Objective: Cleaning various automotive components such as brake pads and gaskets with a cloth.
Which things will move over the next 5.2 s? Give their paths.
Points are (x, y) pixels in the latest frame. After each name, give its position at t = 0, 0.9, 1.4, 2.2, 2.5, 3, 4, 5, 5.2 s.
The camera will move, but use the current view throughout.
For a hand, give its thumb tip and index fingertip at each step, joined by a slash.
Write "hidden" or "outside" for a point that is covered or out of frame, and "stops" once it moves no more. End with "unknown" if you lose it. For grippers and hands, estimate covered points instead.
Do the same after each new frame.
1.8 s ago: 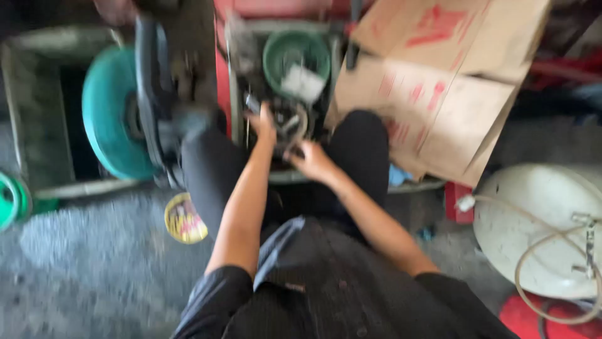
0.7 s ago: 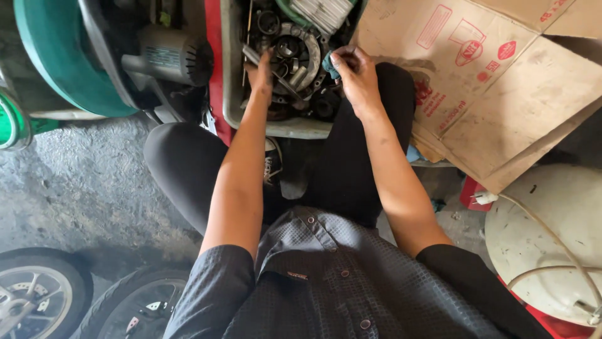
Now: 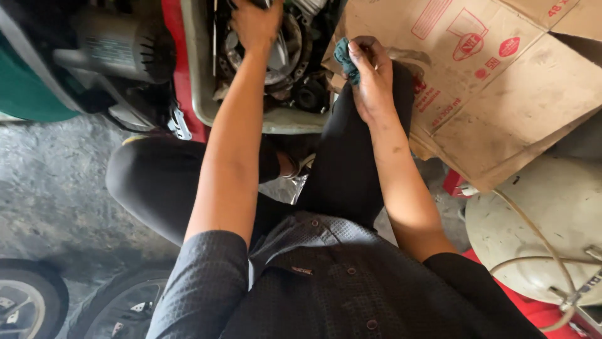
teal cleaning cloth: (345, 58) (355, 68) (359, 57) (375, 59) (387, 60) (379, 90) (342, 50) (349, 96) (323, 103)
round black strut mount: (309, 95) (321, 105) (325, 102) (382, 112) (358, 115) (316, 95) (334, 116) (315, 41) (313, 39)
long dark metal bar: (275, 38) (283, 47) stops
left hand: outside (318, 108)/(322, 99) (305, 111)/(315, 106) (323, 92)/(346, 43) (265, 38)/outside outside outside/(346, 6) outside outside
right hand: (354, 45)/(351, 46) (362, 56)/(361, 57) (371, 46)/(367, 46) (408, 22)/(395, 19) (390, 37)/(405, 7) (355, 109)/(387, 68) (370, 74)/(350, 49) (337, 93)/(352, 81) (325, 109)/(322, 85)

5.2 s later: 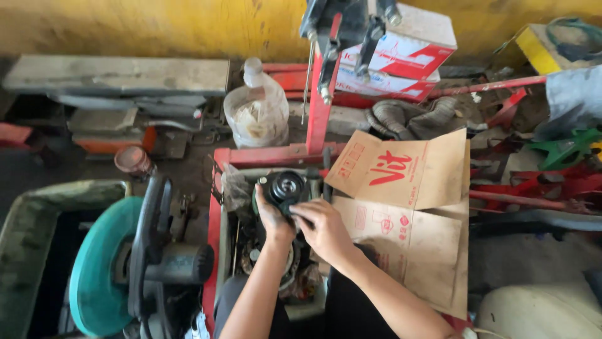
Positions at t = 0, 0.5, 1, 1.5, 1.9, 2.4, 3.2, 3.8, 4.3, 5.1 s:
teal cleaning cloth: (295, 216) (275, 183) (287, 179) (302, 189) (306, 185) (320, 202) (336, 210) (352, 226) (343, 227) (340, 227)
round black strut mount: (285, 190) (284, 187) (293, 198) (290, 196) (289, 194) (287, 197) (289, 213) (304, 244) (305, 253) (304, 243)
left hand: (257, 186)/(273, 170) (271, 187)/(281, 188) (278, 181)/(285, 182) (289, 180)/(295, 189) (295, 187)/(294, 175) (272, 186)/(286, 174) (310, 207)/(301, 199) (318, 261)/(316, 249) (322, 270)/(317, 262) (315, 259)/(312, 255)
right hand: (297, 219)/(293, 208) (291, 199)/(281, 188) (300, 184)/(289, 178) (307, 189)/(301, 183) (315, 187)/(310, 179) (319, 207)/(321, 208) (339, 219)/(340, 220) (352, 228)/(351, 229) (342, 231)/(343, 232) (339, 230)/(340, 230)

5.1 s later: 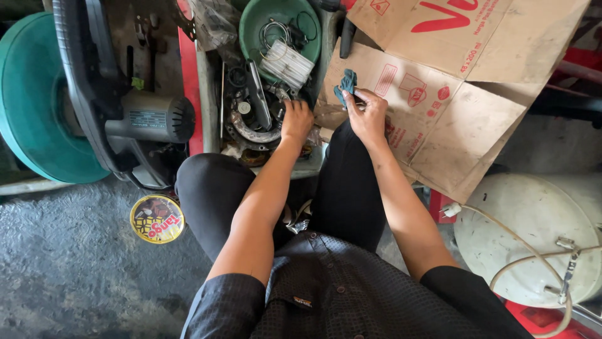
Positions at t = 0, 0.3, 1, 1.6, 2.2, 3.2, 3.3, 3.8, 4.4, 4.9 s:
teal cleaning cloth: (346, 88) (346, 84) (340, 89) (341, 90) (341, 89) (339, 83) (334, 79) (332, 73) (297, 29) (279, 93)
round black strut mount: (293, 105) (290, 120) (290, 120) (290, 120) (290, 120) (290, 120) (290, 120) hidden hidden hidden
dark grey brake pad: hidden hidden hidden hidden hidden (299, 88) (299, 72) (295, 67) (289, 71) (289, 62)
left hand: (305, 118)/(302, 112) (320, 142)/(317, 142) (280, 154)/(256, 151) (284, 156)/(267, 154) (281, 156)/(273, 152) (289, 91)/(285, 84) (284, 79)/(280, 73) (271, 63)/(285, 46) (225, 47)/(290, 19) (222, 47)/(284, 17)
right hand: (344, 92)/(345, 91) (345, 90)/(347, 89) (338, 94)/(340, 92) (340, 94)/(343, 92) (339, 93)/(340, 93) (339, 87)/(337, 85) (333, 85)/(333, 85) (325, 83)/(338, 77) (302, 60)/(290, 35) (290, 101)/(271, 90)

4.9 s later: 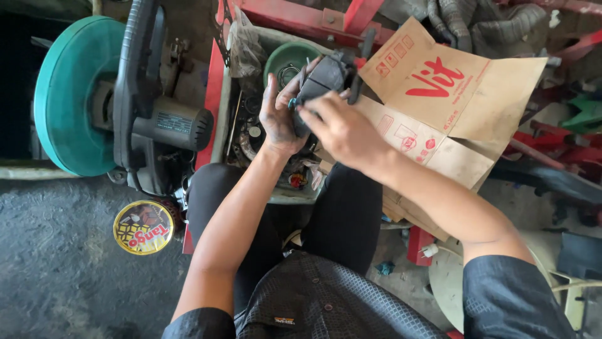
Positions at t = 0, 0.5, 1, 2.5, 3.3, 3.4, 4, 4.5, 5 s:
teal cleaning cloth: (309, 113) (331, 54) (296, 104) (327, 87) (341, 54) (311, 94) (302, 123) (323, 63) (307, 73)
dark grey brake pad: (317, 92) (313, 94) (314, 81) (317, 91) (320, 91) (317, 83) (307, 80) (307, 85) (307, 88)
left hand: (268, 74)/(317, 60) (272, 72)/(314, 61) (263, 69)/(310, 53) (296, 73)/(307, 44) (288, 75)/(320, 63) (278, 71)/(312, 59) (251, 69)/(304, 51) (252, 66)/(306, 51) (260, 65)/(310, 57)
right hand: (316, 120)/(303, 110) (324, 72)/(319, 64) (300, 116)/(300, 110) (331, 102)/(328, 92) (337, 74)/(334, 58) (317, 106)/(315, 97) (308, 133)/(297, 121) (335, 78)/(322, 52) (325, 89)/(311, 76)

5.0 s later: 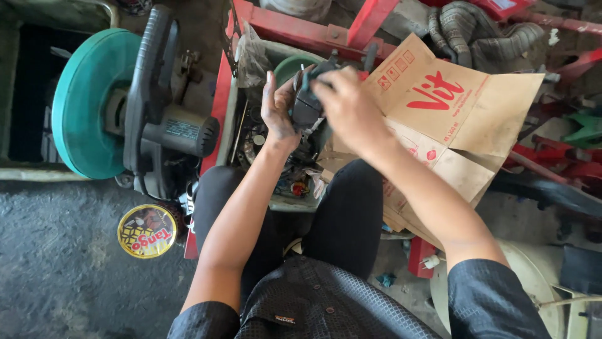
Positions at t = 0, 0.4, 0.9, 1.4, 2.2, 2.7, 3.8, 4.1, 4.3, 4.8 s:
teal cleaning cloth: (310, 83) (305, 71) (340, 76) (297, 86) (308, 75) (303, 106) (296, 128) (296, 53) (290, 125) (294, 125)
dark grey brake pad: (309, 97) (303, 95) (318, 88) (302, 92) (304, 95) (300, 87) (296, 86) (304, 98) (298, 88) (306, 90)
left hand: (266, 74)/(314, 68) (257, 78)/(305, 65) (295, 75)/(319, 69) (281, 74)/(312, 75) (283, 72)/(320, 86) (276, 70)/(314, 76) (271, 63)/(317, 65) (280, 70)/(314, 71) (274, 68)/(320, 74) (284, 72)/(325, 79)
right hand: (327, 98)/(314, 85) (318, 94)/(309, 84) (331, 79)/(334, 69) (300, 98)/(299, 84) (311, 84)/(310, 71) (308, 125)/(306, 113) (307, 140)/(296, 128) (305, 82)/(299, 73) (304, 142)/(295, 130) (311, 145)/(298, 129)

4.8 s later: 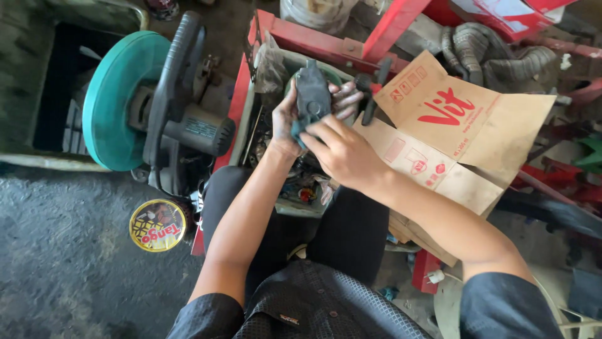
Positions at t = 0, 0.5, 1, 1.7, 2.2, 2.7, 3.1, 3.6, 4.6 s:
teal cleaning cloth: (300, 131) (297, 105) (294, 112) (360, 134) (345, 132) (367, 117) (348, 132) (340, 139) (332, 134)
round black strut mount: hidden hidden hidden hidden hidden (317, 147) (317, 147) (323, 137) (328, 135)
dark grey brake pad: (312, 97) (307, 89) (310, 93) (299, 106) (316, 127) (301, 123) hidden hidden hidden
left hand: (290, 79)/(331, 85) (289, 74)/(324, 78) (291, 77)/(323, 81) (281, 81)/(322, 85) (308, 98)/(336, 112) (298, 109)/(307, 126) (304, 140)/(295, 130) (298, 142)/(294, 130) (322, 134)/(319, 129)
right hand: (317, 151)/(303, 135) (312, 130)/(302, 112) (309, 139)/(296, 116) (359, 135)/(359, 125) (350, 123)/(345, 116) (368, 114)/(367, 115) (344, 126)/(346, 130) (332, 135)/(339, 132) (331, 133)/(327, 130)

